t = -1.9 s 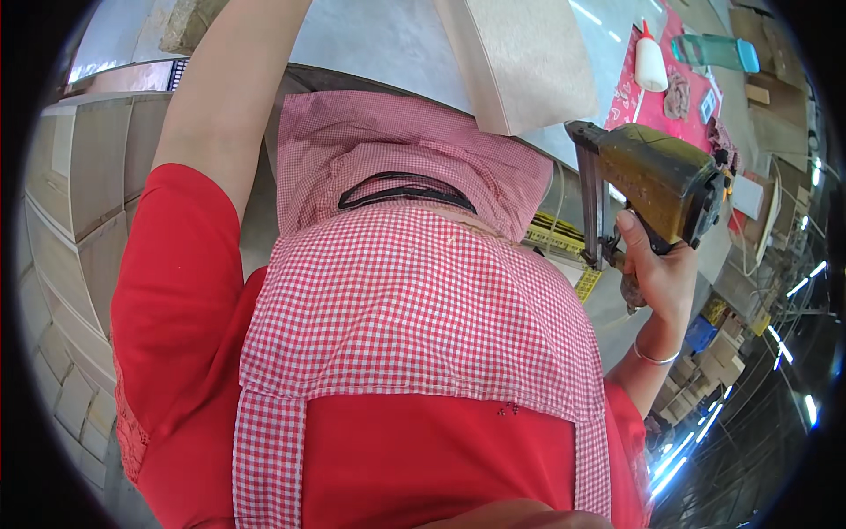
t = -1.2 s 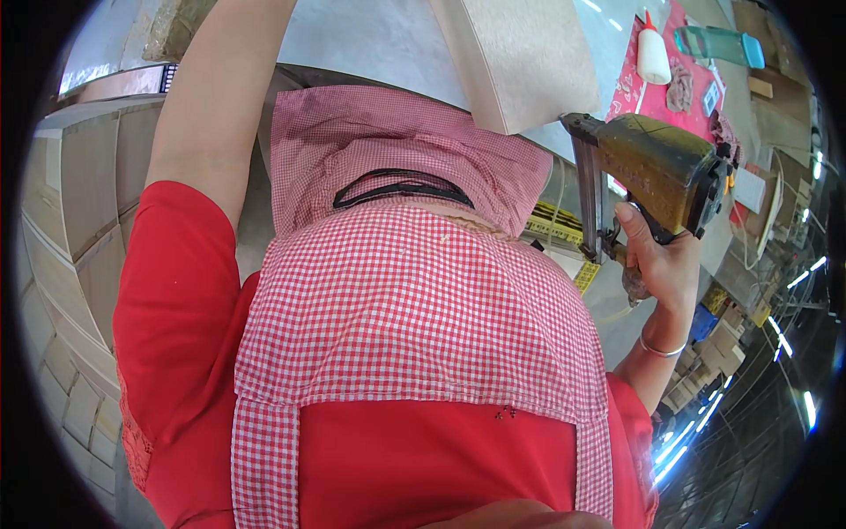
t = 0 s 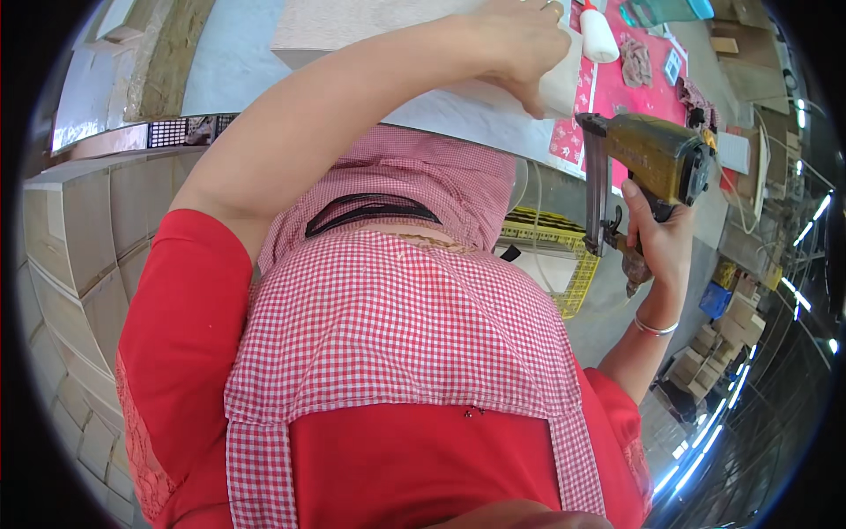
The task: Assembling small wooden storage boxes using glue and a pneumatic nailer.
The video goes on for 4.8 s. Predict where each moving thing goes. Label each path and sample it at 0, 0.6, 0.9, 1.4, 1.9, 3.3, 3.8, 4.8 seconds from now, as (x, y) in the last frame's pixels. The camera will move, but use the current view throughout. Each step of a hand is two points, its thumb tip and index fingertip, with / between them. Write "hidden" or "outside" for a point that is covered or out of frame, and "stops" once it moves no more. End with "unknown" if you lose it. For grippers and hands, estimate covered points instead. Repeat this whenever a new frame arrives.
long open wooden box: (403, 20) (398, 26) (406, 25) (468, 57) (522, 54) (529, 38) (537, 34) (499, 51)
yellow pneumatic nailer: (648, 165) (641, 165) (641, 169) (644, 166) (626, 145) (609, 126) (611, 120) (555, 21)
left hand: (518, 89)/(527, 25) (534, 101)/(543, 52) (526, 93)/(535, 39) (434, 81)/outside (463, 74)/(466, 11) (475, 98)/outside (489, 96)/outside (463, 99)/outside
right hand: (627, 180)/(632, 182) (621, 181)/(625, 184) (620, 181)/(622, 192) (625, 180)/(628, 188) (606, 166)/(612, 171) (582, 171)/(597, 159) (585, 161)/(594, 149) (547, 78)/(575, 61)

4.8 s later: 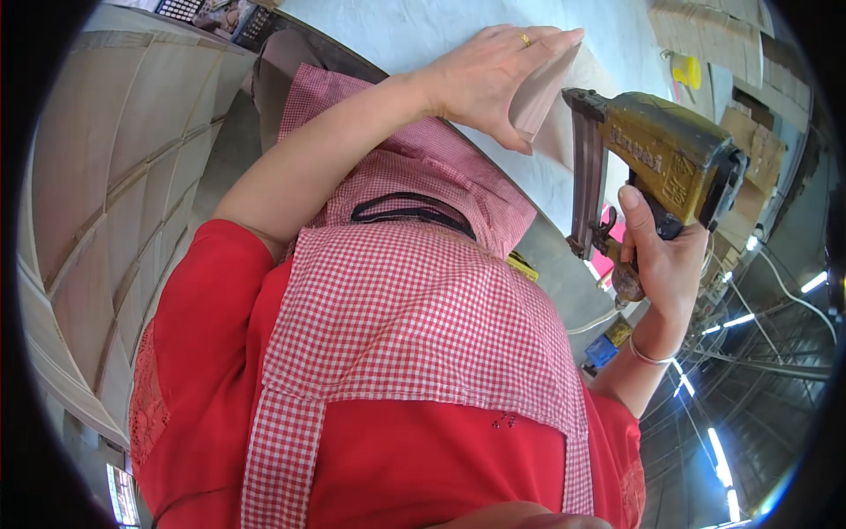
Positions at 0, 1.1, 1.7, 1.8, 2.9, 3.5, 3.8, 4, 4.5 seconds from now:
long open wooden box: (566, 112) (585, 120) (527, 22) (527, 22) (145, 495) (107, 421) (103, 420) (105, 419) hidden
yellow pneumatic nailer: (653, 165) (670, 248) (625, 226) (628, 239) stops
left hand: (522, 136)/(581, 34) (537, 120)/outside (407, 63)/(396, 70) (434, 45)/(421, 40) (160, 496)/(150, 490) (128, 433)/(117, 411) (123, 425)/(112, 405) (121, 423)/(113, 409) (123, 480)/(118, 470)
right hand: (620, 189)/(634, 178) (657, 247)/(660, 243) (609, 217)/(631, 217) (613, 200)/(628, 198) (410, 140)/(401, 76) (403, 132)/(396, 86) (406, 131)/(398, 85) (404, 138)/(396, 94) (539, 73)/(566, 49)

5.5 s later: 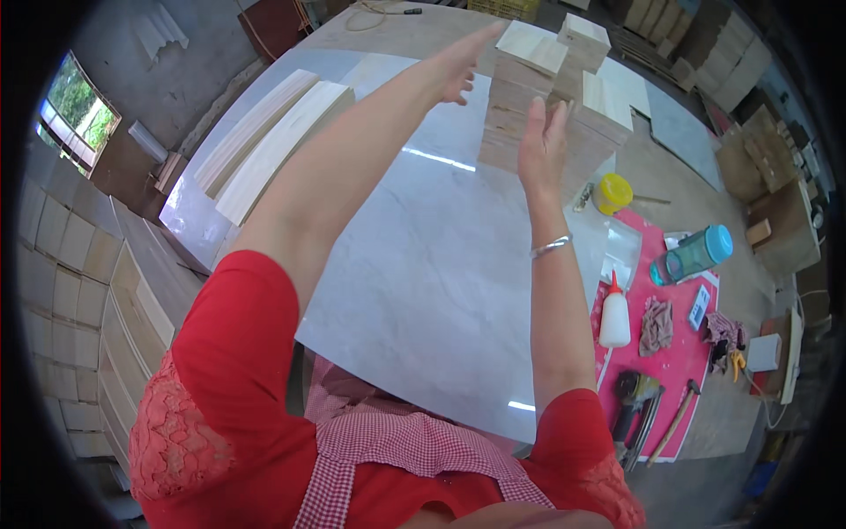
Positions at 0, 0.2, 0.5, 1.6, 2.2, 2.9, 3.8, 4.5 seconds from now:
stack of small wooden panels: (526, 69) (525, 67) (517, 68) (501, 299) (505, 312) (499, 302) hidden hidden
white glue bottle with red nozzle: (615, 317) (615, 317) (615, 317) (615, 317) (615, 317) (646, 296) (584, 273) (568, 273)
left hand: (499, 26)/(469, 67) (527, 36)/(503, 70) (514, 31)/(518, 61) (484, 364)/(477, 250) (486, 364)/(480, 265) (482, 356)/(478, 256) unknown
right hand: (533, 104)/(549, 99) (543, 82)/(536, 88) (553, 76)/(534, 77) (571, 319)/(542, 267) (551, 336)/(552, 288) (644, 310)/(655, 301) (587, 272)/(611, 250) (571, 277)/(598, 248)

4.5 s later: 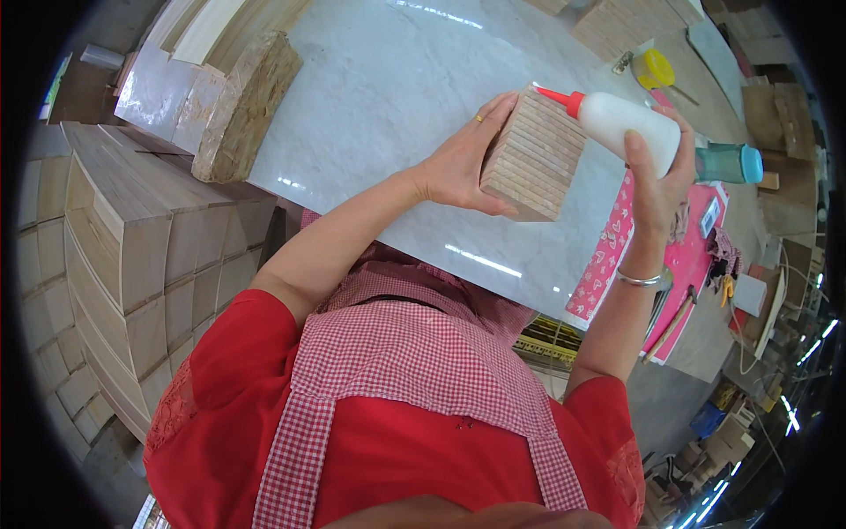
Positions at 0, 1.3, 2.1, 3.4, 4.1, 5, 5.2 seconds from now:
white glue bottle with red nozzle: (624, 128) (660, 165) (664, 173) (632, 152) (622, 147) (632, 167) (664, 197)
right hand: (629, 133)/(657, 112) (663, 165)/(689, 147) (666, 174)/(693, 156) (638, 155)/(664, 131) (629, 152)/(657, 125) (636, 170)/(663, 142) (670, 201)/(694, 179)

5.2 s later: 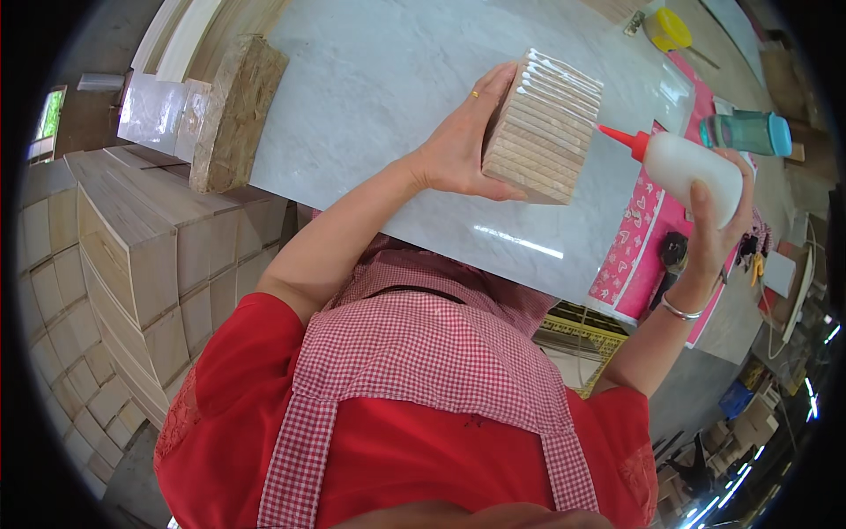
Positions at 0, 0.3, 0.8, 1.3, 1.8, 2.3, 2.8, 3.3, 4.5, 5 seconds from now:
white glue bottle with red nozzle: (687, 173) (653, 149) (680, 174) (629, 141) (681, 184) (637, 154) (670, 183) (641, 163) (677, 195) (627, 161)
right hand: (695, 178)/(720, 152) (662, 155)/(693, 122) (687, 179)/(714, 149) (635, 148)/(667, 108) (687, 192)/(715, 161) (642, 164)/(673, 122) (680, 202)/(710, 156) (645, 176)/(682, 124) (687, 196)/(716, 165) (635, 166)/(671, 128)

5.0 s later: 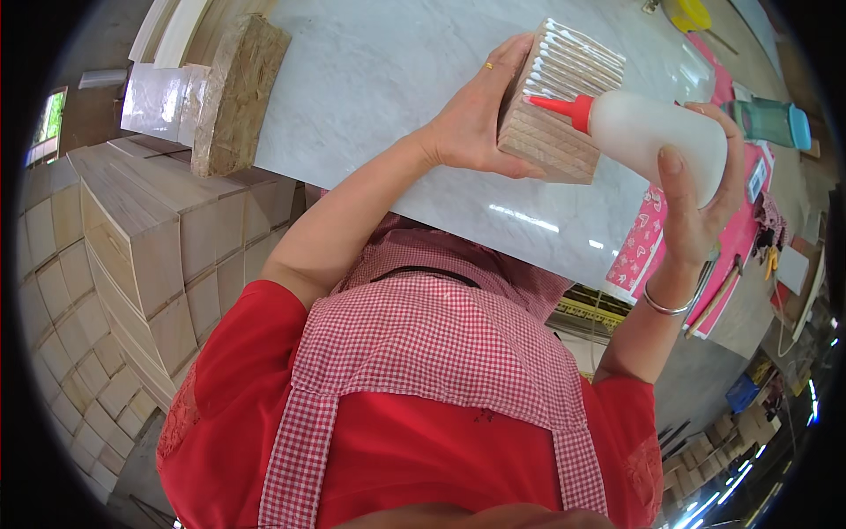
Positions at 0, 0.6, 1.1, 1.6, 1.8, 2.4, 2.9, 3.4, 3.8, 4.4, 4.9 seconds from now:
white glue bottle with red nozzle: (653, 142) (677, 170) (689, 181) (653, 161) (657, 164) (661, 181) (693, 214) (642, 173) (693, 223) (650, 195) (697, 225)
right hand: (662, 147)/(699, 110) (689, 178)/(726, 137) (698, 187)/(731, 153) (665, 172)/(703, 124) (665, 169)/(702, 126) (673, 193)/(711, 145) (701, 225)/(736, 183) (650, 186)/(689, 135) (703, 236)/(736, 195) (658, 208)/(697, 160) (704, 237)/(724, 228)

